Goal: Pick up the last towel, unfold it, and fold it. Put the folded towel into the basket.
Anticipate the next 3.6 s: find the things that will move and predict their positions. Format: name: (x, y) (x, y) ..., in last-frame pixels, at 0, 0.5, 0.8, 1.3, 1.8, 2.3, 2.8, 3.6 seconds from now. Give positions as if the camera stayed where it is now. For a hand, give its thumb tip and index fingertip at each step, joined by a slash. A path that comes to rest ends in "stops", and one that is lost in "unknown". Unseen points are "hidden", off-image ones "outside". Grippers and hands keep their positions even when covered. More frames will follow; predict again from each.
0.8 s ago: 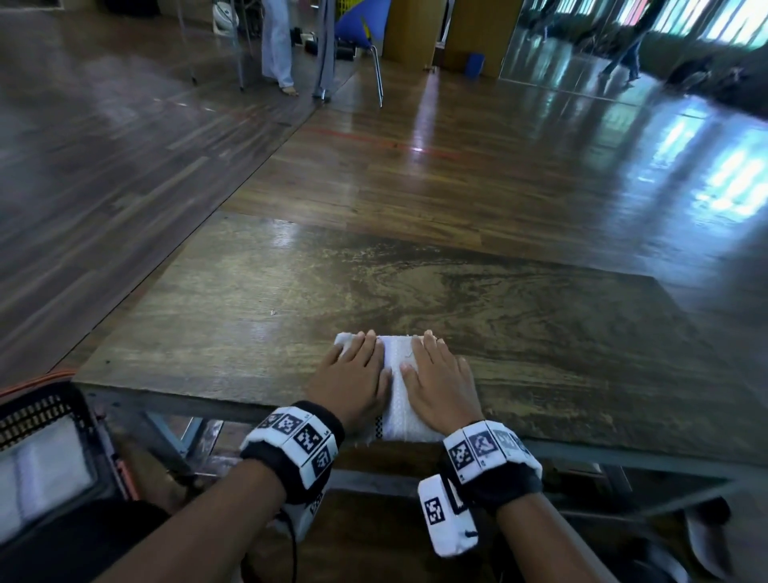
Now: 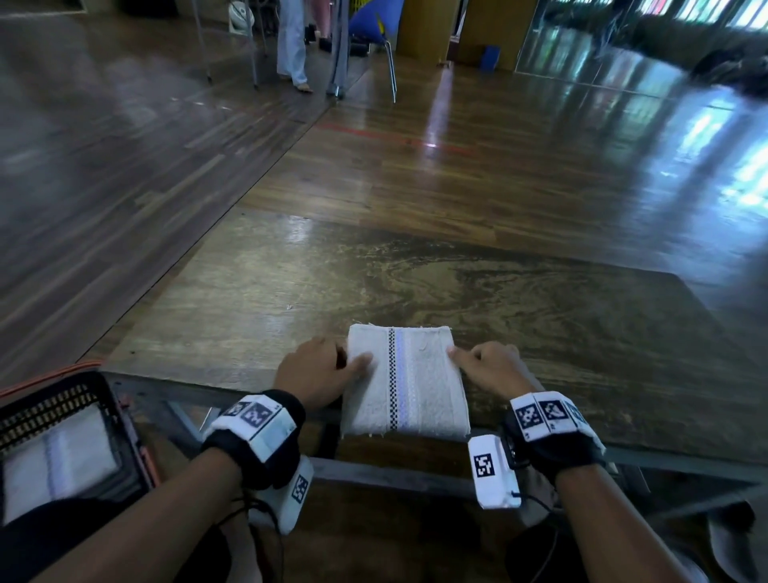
folded white towel with checkered stripe: (404, 380) (395, 359) (401, 377) (422, 455) (498, 314) outside (24, 573) (60, 457)
left hand: (370, 353)/(334, 377) (357, 338)/(349, 349) (361, 368)/(360, 365) (345, 442)/(355, 414) (269, 238)/(306, 178) outside outside outside
right hand: (450, 345)/(473, 383) (433, 340)/(432, 348) (444, 376)/(434, 365) (502, 453)/(488, 409) outside/(674, 197) (73, 296)/(49, 278) (79, 522)/(66, 527) (83, 427)/(95, 415)

